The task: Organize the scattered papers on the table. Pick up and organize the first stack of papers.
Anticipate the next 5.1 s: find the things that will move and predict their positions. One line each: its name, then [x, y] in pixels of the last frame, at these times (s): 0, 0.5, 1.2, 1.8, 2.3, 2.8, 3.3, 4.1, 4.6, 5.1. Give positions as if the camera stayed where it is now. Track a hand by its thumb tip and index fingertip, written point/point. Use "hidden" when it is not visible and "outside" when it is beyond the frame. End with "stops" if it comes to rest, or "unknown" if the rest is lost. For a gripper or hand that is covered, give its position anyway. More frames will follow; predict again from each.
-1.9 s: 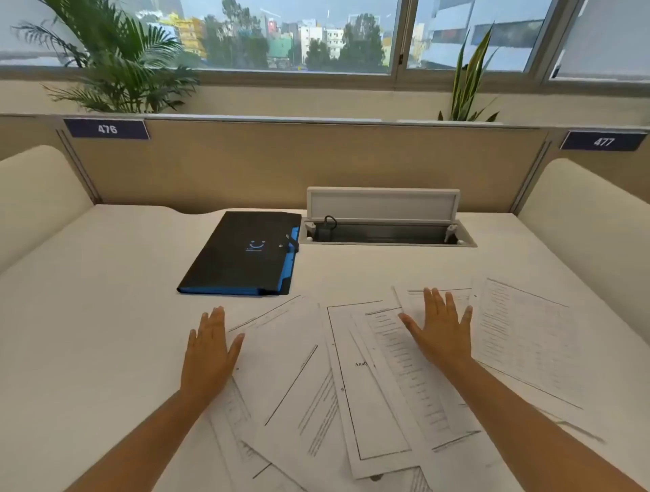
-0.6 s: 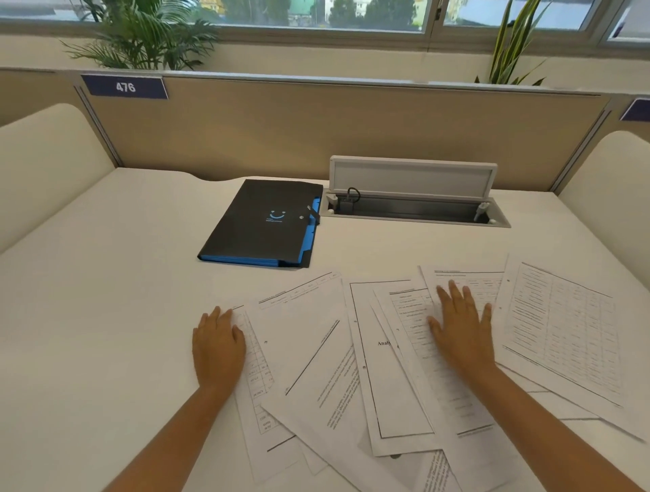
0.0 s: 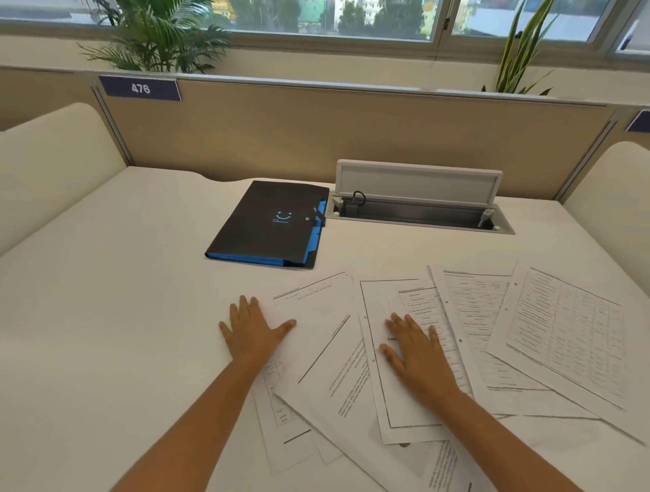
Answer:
stack of white printed papers: [307, 335] [313, 335] [304, 329] [267, 192] [335, 255] [347, 253] [251, 254] [231, 367] [272, 376] [272, 376]
papers with circle diagram: [350, 391] [350, 391] [350, 391] [350, 391] [350, 391] [350, 391] [335, 379] [341, 315] [353, 310] [315, 311]
left hand: [293, 318]/[250, 295] [279, 314]/[259, 298] [262, 292]/[259, 304] [203, 169]/[197, 147] [288, 227]/[247, 189] [293, 259]/[287, 242] [215, 265]/[208, 252] [184, 347]/[180, 339] [267, 283]/[270, 284] [264, 279]/[265, 267]
right hand: [384, 344]/[388, 316] [400, 336]/[403, 311] [386, 333]/[390, 308] [353, 272]/[376, 236] [386, 251]/[386, 242] [380, 278]/[385, 265] [285, 418]/[323, 335] [346, 330]/[336, 329] [340, 302]/[337, 289] [321, 305]/[327, 269]

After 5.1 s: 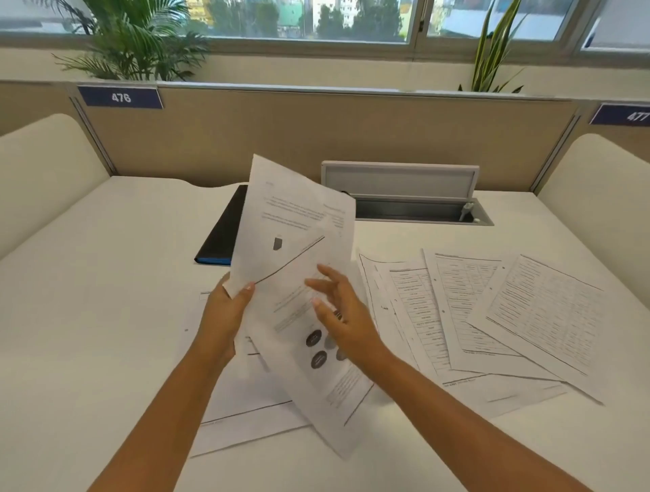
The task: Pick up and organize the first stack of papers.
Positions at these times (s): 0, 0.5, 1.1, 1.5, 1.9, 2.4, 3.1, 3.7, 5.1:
stack of white printed papers: [249, 391] [249, 391] [249, 391] [249, 391] [249, 391] [249, 391] [249, 391] [269, 325] [301, 355]
papers with circle diagram: [303, 299] [327, 226] [353, 206] [343, 208] [348, 236] [339, 242] [252, 349] [274, 320] [300, 354]
left hand: [254, 278]/[255, 266] [256, 210]/[264, 201] [304, 227]/[291, 209] [290, 224]/[291, 214] [304, 261]/[293, 249] [296, 281]/[295, 276] [199, 359]/[174, 367] [225, 323]/[230, 312] [255, 359]/[239, 344]
right hand: [311, 299]/[315, 265] [368, 253]/[365, 246] [365, 251]/[375, 233] [375, 231]/[386, 215] [378, 265]/[388, 245] [377, 286]/[380, 269] [296, 352]/[308, 338] [329, 326]/[331, 319] [340, 370]/[351, 340]

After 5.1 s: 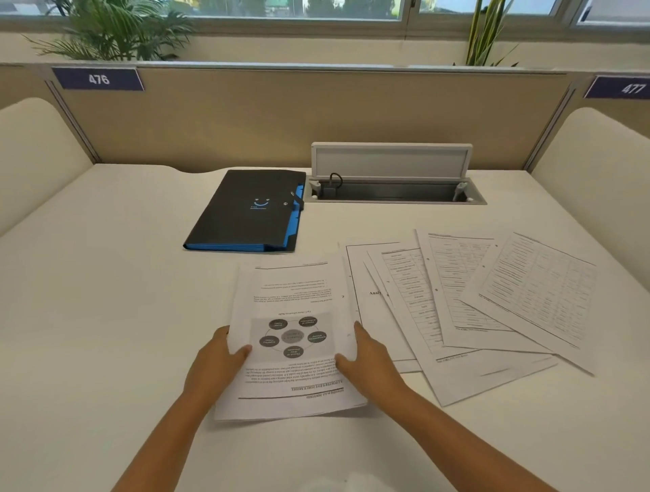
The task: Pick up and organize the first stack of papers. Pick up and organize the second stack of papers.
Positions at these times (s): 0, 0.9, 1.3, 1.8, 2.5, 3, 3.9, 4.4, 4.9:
chapter title and text papers: [378, 304] [378, 304] [378, 304] [390, 296] [403, 284] [398, 279] [364, 304] [360, 306] [363, 312]
left hand: [247, 343]/[231, 329] [339, 326]/[337, 306] [366, 324]/[365, 315] [375, 309]/[375, 317] [398, 314]/[390, 311] [371, 322]/[367, 313] [340, 336]/[336, 325] [341, 335]/[335, 326] [336, 309]/[333, 309]
right hand: [332, 351]/[343, 322] [425, 323]/[460, 301] [392, 334]/[414, 299] [420, 320]/[418, 325] [412, 314]/[429, 330] [446, 280]/[457, 292] [398, 330]/[422, 304] [425, 308]/[429, 317] [352, 298]/[357, 312]

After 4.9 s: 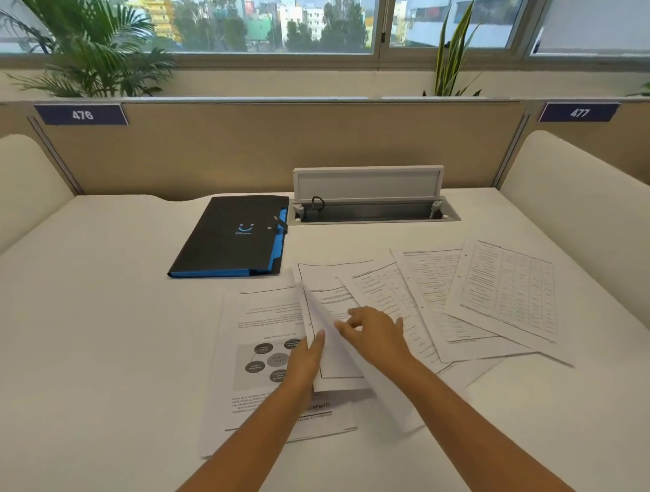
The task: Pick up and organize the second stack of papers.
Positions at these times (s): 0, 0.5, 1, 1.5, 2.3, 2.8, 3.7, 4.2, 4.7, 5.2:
stack of white printed papers: [259, 360] [259, 360] [259, 360] [259, 360] [286, 365] [285, 376] [315, 273] [325, 277] [326, 327] [321, 331]
chapter title and text papers: [340, 330] [330, 317] [311, 223] [325, 266] [287, 354] [284, 376] [315, 273] [325, 277] [326, 327] [321, 331]
left hand: [321, 329]/[318, 329] [293, 311]/[294, 302] [266, 268]/[269, 254] [284, 278]/[289, 267] [230, 360]/[217, 359] [235, 355]/[238, 358] [288, 297]/[275, 274] [291, 315]/[285, 300] [288, 339]/[274, 321] [259, 333]/[248, 324]
right hand: [336, 317]/[342, 331] [353, 323]/[351, 313] [369, 262]/[370, 256] [369, 267]/[372, 257] [329, 340]/[336, 316] [329, 352]/[341, 323] [349, 295]/[361, 272] [366, 309]/[375, 287] [355, 333]/[379, 309] [367, 325]/[372, 304]

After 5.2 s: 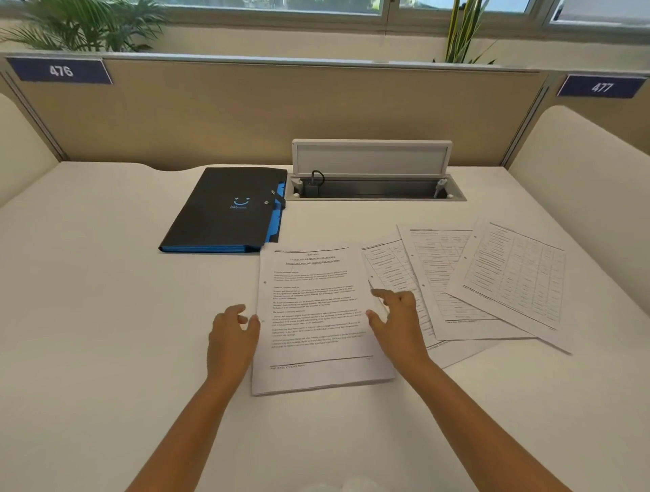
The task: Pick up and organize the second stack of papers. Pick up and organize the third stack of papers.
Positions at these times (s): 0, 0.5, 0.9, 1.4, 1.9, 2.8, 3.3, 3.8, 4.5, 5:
papers with printed tables: [427, 289] [427, 289] [427, 289] [427, 289] [427, 289] [422, 277] [334, 295] [335, 271] [344, 256] [349, 254]
single sheet with printed table: [513, 276] [513, 276] [513, 276] [513, 276] [513, 276] [486, 272] [460, 304] stops
left hand: [253, 312]/[243, 302] [313, 309]/[320, 308] [313, 284]/[331, 281] [306, 278]/[328, 270] [310, 284]/[326, 280] [311, 305]/[315, 303] [316, 310]/[318, 310] [296, 310]/[298, 289] [299, 271]/[294, 249] [302, 264]/[299, 248]
right hand: [367, 307]/[372, 286] [369, 320]/[339, 319] [323, 302]/[309, 317] [308, 319]/[297, 323] [365, 303]/[401, 270] [450, 294]/[448, 275] [333, 359]/[326, 327] [403, 297]/[419, 279] [388, 284]/[391, 258] [377, 276]/[383, 252]

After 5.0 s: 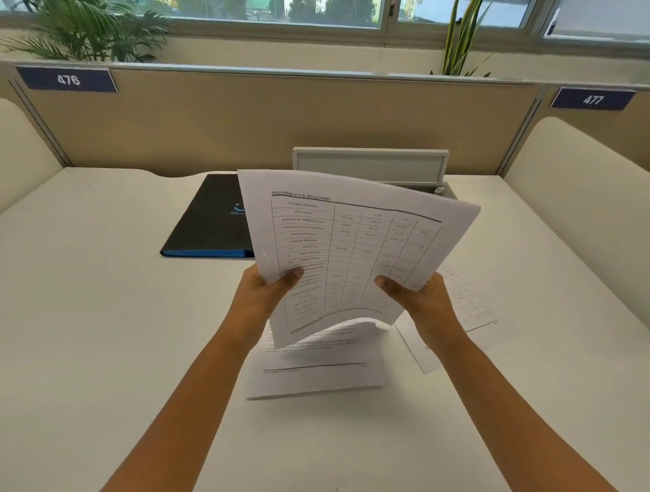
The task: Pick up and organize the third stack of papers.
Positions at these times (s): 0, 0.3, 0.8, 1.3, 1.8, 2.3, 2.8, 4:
stack of white printed papers: [317, 363] [317, 363] [317, 341] [318, 327] [324, 308] [327, 252] [331, 307] [330, 317]
papers with printed tables: [345, 254] [339, 264] [322, 296] [318, 324] [324, 308] [327, 252] [331, 307] [330, 317]
single sheet with printed table: [462, 309] [462, 309] [462, 309] [462, 309] [462, 309] [462, 309] [462, 309] [434, 293]
left hand: [302, 268]/[298, 252] [297, 292]/[294, 276] [269, 306]/[261, 294] [267, 323]/[266, 324] [271, 309]/[276, 304] [281, 281]/[271, 262] [286, 310]/[274, 299] [278, 323]/[277, 322]
right hand: [374, 279]/[380, 256] [370, 295]/[377, 282] [361, 301]/[376, 275] [353, 325]/[378, 297] [369, 308]/[385, 288] [374, 273]/[384, 264] [377, 296]/[386, 281] [404, 326]/[425, 307]

